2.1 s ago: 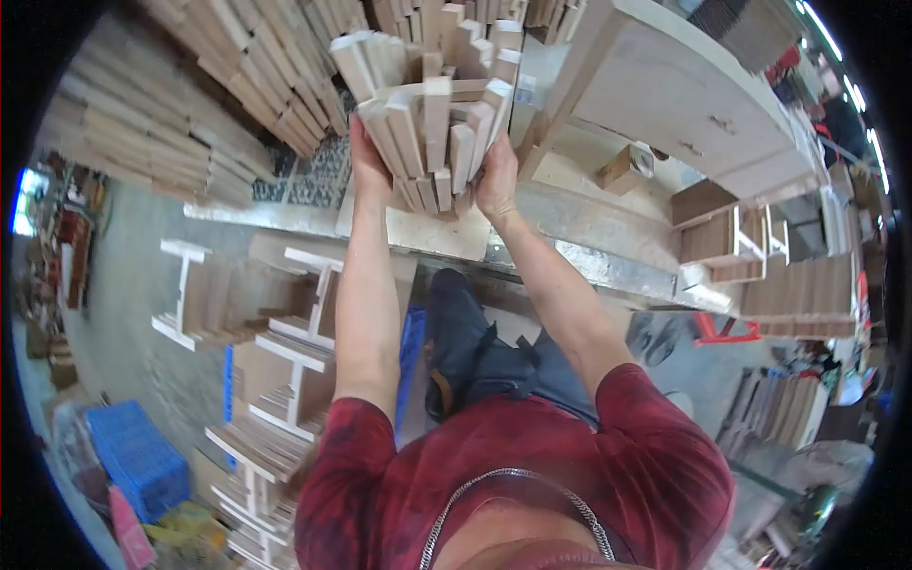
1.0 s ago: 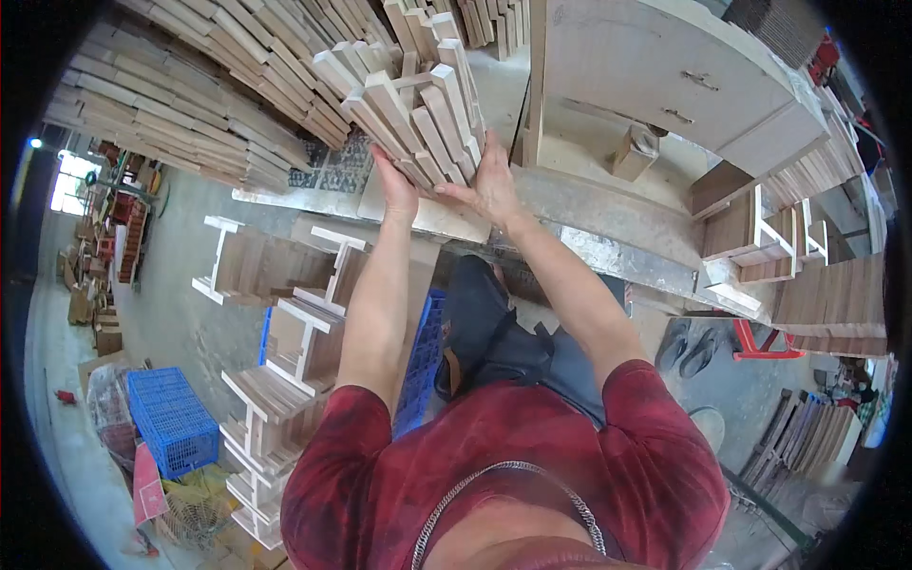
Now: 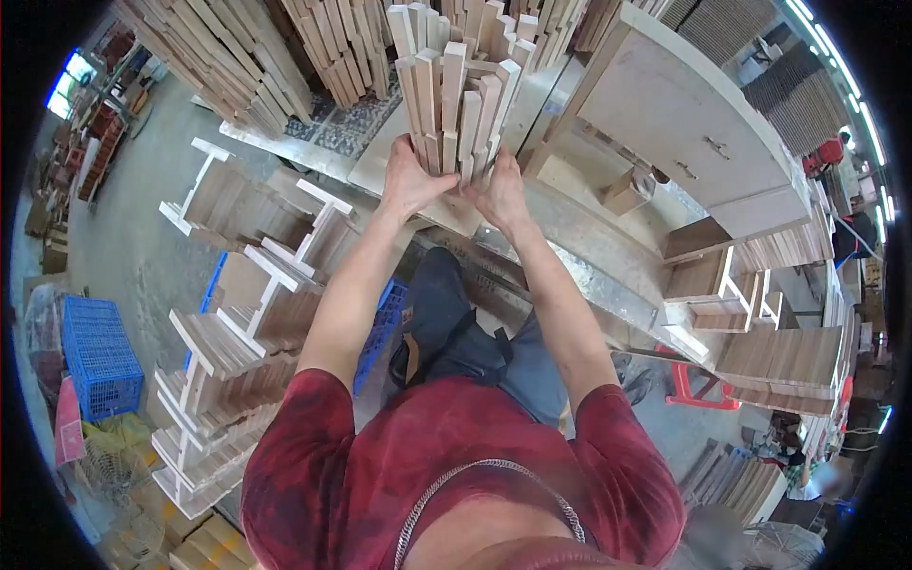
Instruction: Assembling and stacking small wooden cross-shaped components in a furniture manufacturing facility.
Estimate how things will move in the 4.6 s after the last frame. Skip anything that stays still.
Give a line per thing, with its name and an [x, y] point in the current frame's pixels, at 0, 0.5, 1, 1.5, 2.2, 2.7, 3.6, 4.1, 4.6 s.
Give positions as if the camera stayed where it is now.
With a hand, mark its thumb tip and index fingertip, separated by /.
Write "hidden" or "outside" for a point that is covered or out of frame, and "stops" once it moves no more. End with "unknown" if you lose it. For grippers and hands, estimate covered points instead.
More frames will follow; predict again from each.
stack of assembled wooden crosses: [456, 91] [453, 86] [494, 61] stops
tall stack of H-shaped wooden pieces: [781, 368] [781, 368] [781, 368] [781, 368] [768, 365] [769, 387] [801, 343] [783, 305] [786, 310]
left hand: [453, 176]/[412, 138] [453, 167]/[417, 135] [459, 110]/[417, 86] [422, 109]/[405, 95] [754, 328]/[729, 341] [765, 348]/[748, 369] [819, 267]/[790, 288] [789, 227]/[759, 251] [786, 227]/[755, 249]
right hand: [463, 187]/[505, 141] [473, 188]/[509, 151] [642, 355]/[675, 331] [718, 427]/[716, 424] [759, 384]/[754, 369] [753, 400]/[748, 385] [822, 322]/[808, 302] [786, 293]/[774, 278] [786, 297]/[774, 282]

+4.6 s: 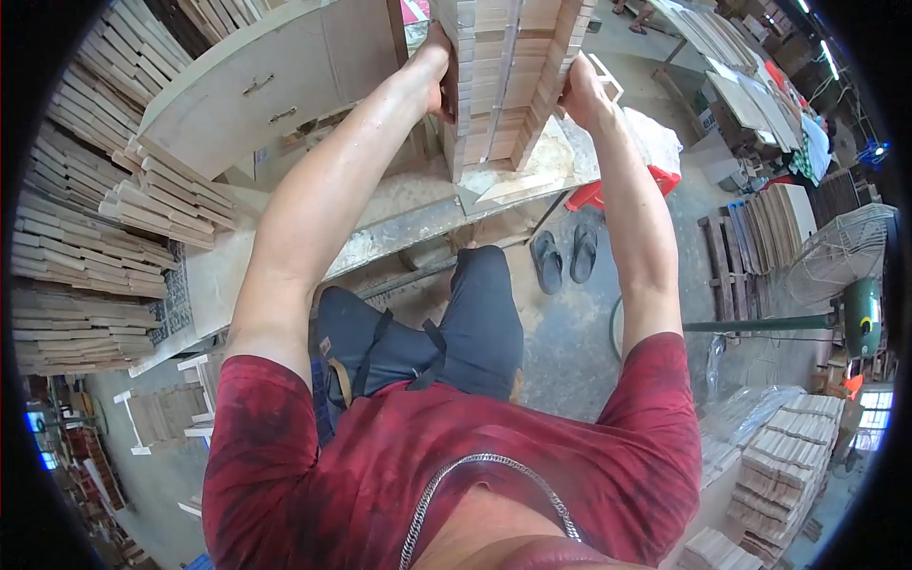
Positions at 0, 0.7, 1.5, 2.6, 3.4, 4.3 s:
tall stack of H-shaped wooden pieces: [510, 60] [496, 3] [507, 8] [526, 20] stops
H-shaped wooden piece: hidden hidden hidden [210, 473] [309, 283] [317, 253]
H-shaped wooden piece: hidden hidden hidden hidden [315, 270] [312, 252]
left hand: [451, 7]/[477, 54] [438, 20]/[478, 56] [442, 26]/[460, 70] [219, 466]/[219, 464] [302, 324]/[304, 315] [304, 264]/[317, 271]
right hand: [563, 49]/[542, 52] [561, 43]/[533, 49] [583, 35]/[563, 48] unknown

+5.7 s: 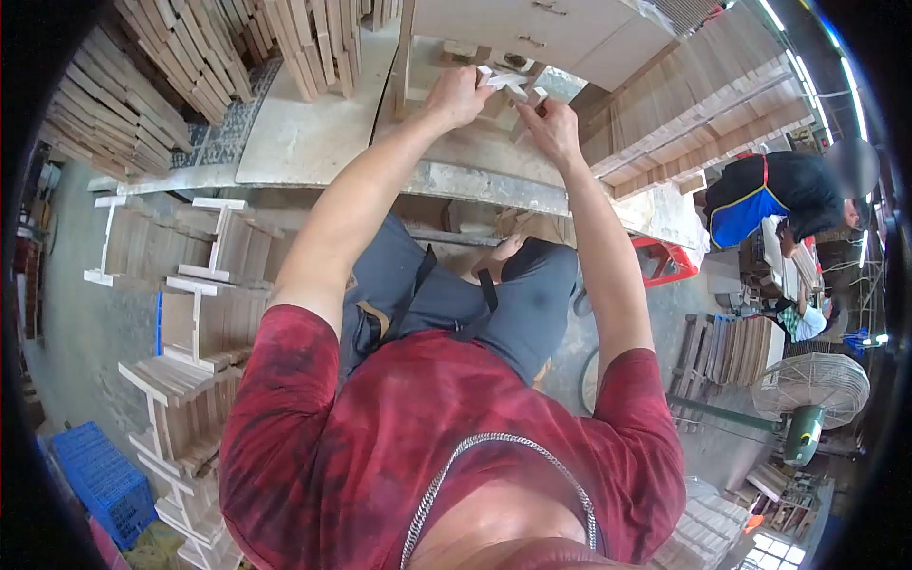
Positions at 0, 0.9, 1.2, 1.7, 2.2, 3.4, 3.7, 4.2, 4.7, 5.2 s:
H-shaped wooden piece: [502, 83] [481, 80] [493, 82] [487, 77] [490, 76] [487, 136] [486, 189] [483, 200] [497, 197] [508, 182]
H-shaped wooden piece: [519, 90] [512, 85] [525, 89] [515, 81] [519, 82] [489, 134] [488, 182] [492, 196] [486, 182] [490, 174]
left hand: [493, 87]/[479, 87] [476, 83]/[469, 87] [476, 90]/[468, 95] [479, 86]/[466, 84] [478, 82]/[467, 80] [456, 150]/[462, 158] [459, 195]/[461, 199] [464, 210]/[461, 216] [477, 216]/[468, 191] [478, 206]/[478, 193]
right hand: [518, 105]/[533, 112] [503, 98]/[516, 110] [506, 98]/[519, 106] [507, 100]/[522, 109] [509, 98]/[526, 109] [494, 187]/[495, 168] [487, 212]/[476, 218] [484, 226]/[477, 239] [492, 221]/[494, 205] [498, 221]/[487, 189]

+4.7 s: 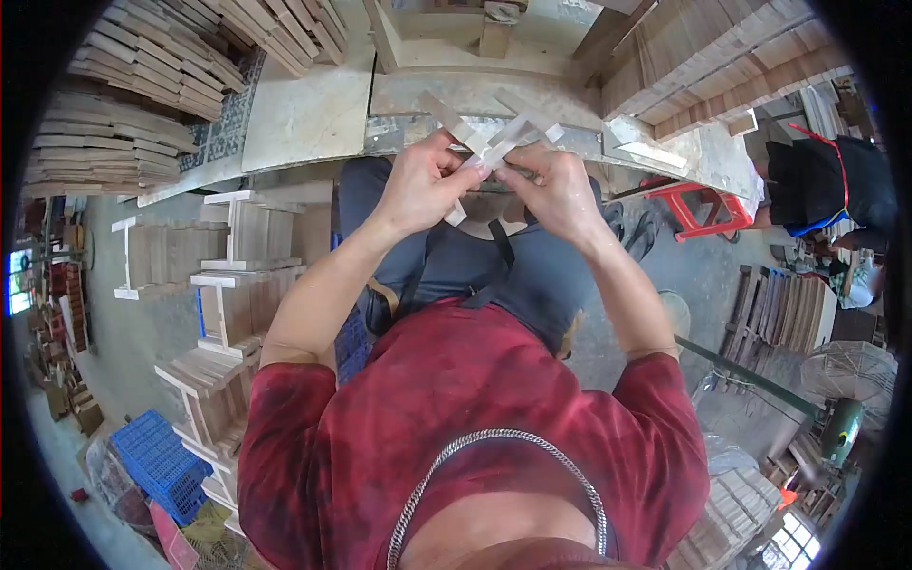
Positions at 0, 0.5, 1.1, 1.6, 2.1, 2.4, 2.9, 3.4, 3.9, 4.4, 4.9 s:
H-shaped wooden piece: [494, 151] [502, 133] [355, 119] [298, 107] stops
H-shaped wooden piece: [472, 138] [476, 127] [345, 118] [299, 99] stops
H-shaped wooden piece: hidden hidden hidden hidden hidden [216, 314] [210, 298] [302, 149] [489, 162] [472, 153] [475, 147]
H-shaped wooden piece: hidden hidden hidden hidden hidden hidden hidden [509, 117] [481, 165] [467, 151] [474, 148]
left hand: [482, 173]/[472, 144] [483, 161]/[484, 145] [330, 154]/[333, 136] [230, 304]/[219, 298] [220, 332]/[219, 330] [213, 317]/[213, 317] [214, 315]/[204, 314] [312, 200]/[312, 173] [467, 190]/[460, 188] [458, 169]/[461, 180] [460, 160]/[462, 154]
right hand: [502, 176]/[503, 157] [509, 175]/[487, 142] [401, 77]/[407, 81] [337, 96]/[341, 89] [601, 56]/[593, 55] unknown

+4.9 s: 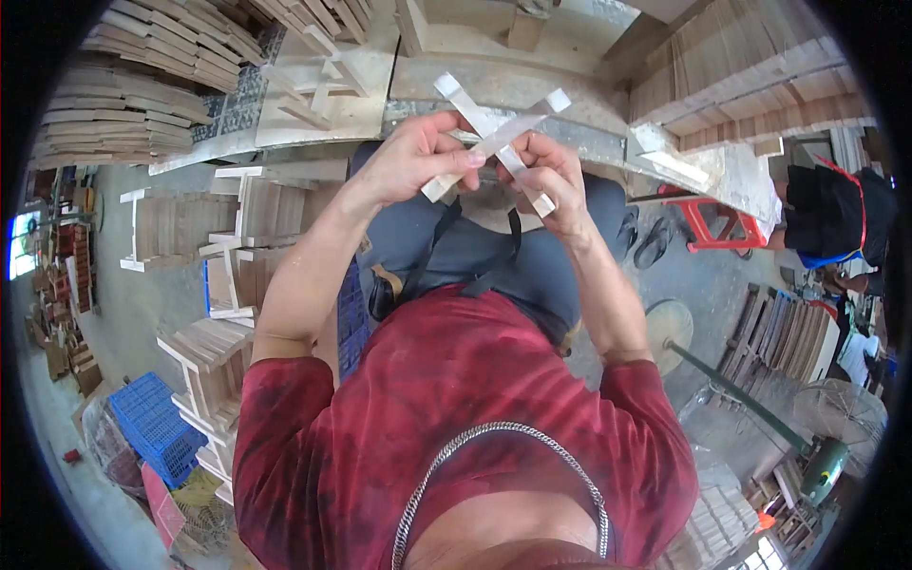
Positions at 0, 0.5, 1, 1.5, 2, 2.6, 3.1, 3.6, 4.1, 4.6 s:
H-shaped wooden piece: [494, 142] [500, 142] [430, 115] [313, 95] [285, 80] [312, 96] stops
H-shaped wooden piece: [493, 142] [500, 140] [423, 112] [295, 103] [280, 92] [315, 100] [310, 89] stops
H-shaped wooden piece: hidden hidden hidden hidden hidden hidden [250, 223] [228, 200] [244, 181] [493, 177]
H-shaped wooden piece: hidden hidden hidden hidden hidden hidden hidden hidden [461, 138] [481, 165]
left hand: [478, 157]/[481, 149] [491, 148]/[494, 137] [443, 123]/[452, 116] [301, 141]/[285, 120] [322, 121]/[312, 113] [318, 123]/[302, 116] [249, 214]/[247, 210] [229, 211]/[229, 216] [261, 228]/[256, 215] [461, 202]/[461, 196]
right hand: [519, 165]/[499, 155] [507, 122]/[503, 148] [552, 113]/[548, 125] [371, 56]/[374, 51] [331, 41]/[333, 39] [372, 137]/[368, 92] unknown

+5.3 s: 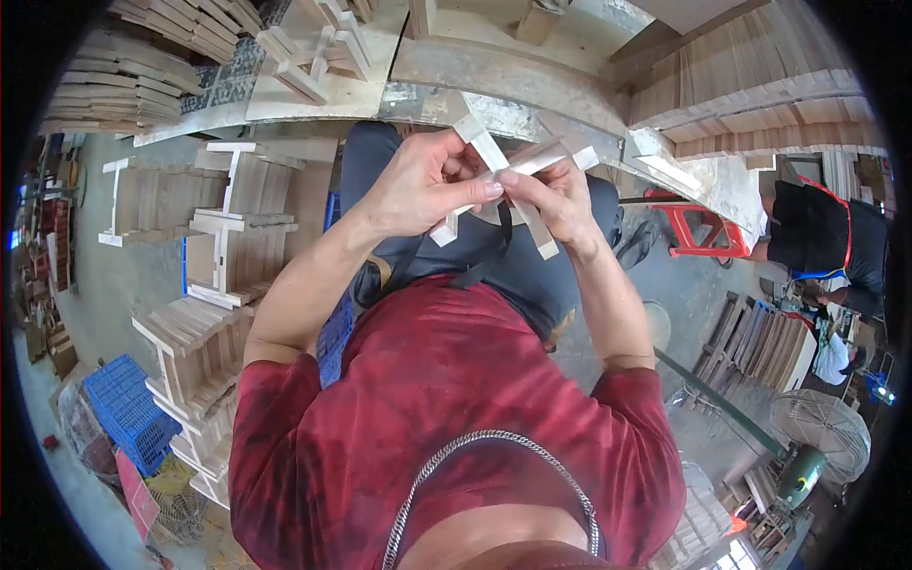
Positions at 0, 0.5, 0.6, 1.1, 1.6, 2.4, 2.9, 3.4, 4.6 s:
H-shaped wooden piece: [513, 172] [483, 126] [478, 137] [282, 28] [319, 38] [307, 49] stops
H-shaped wooden piece: [503, 175] [475, 137] [459, 124] [283, 33] [314, 40] stops
H-shaped wooden piece: hidden hidden hidden hidden hidden hidden hidden [235, 203] [186, 170]
left hand: [494, 185]/[488, 172] [458, 147]/[458, 125] [442, 146]/[444, 120] [320, 93]/[273, 83] [327, 99]/[298, 85] [314, 98]/[285, 89] [283, 136]/[254, 125] [243, 188]/[231, 184] [203, 185]/[206, 174]
right hand: [507, 174]/[497, 171] [555, 128]/[534, 124] [543, 115]/[517, 113] outside [351, 6]/[364, 19] [466, 65]/[455, 45] unknown

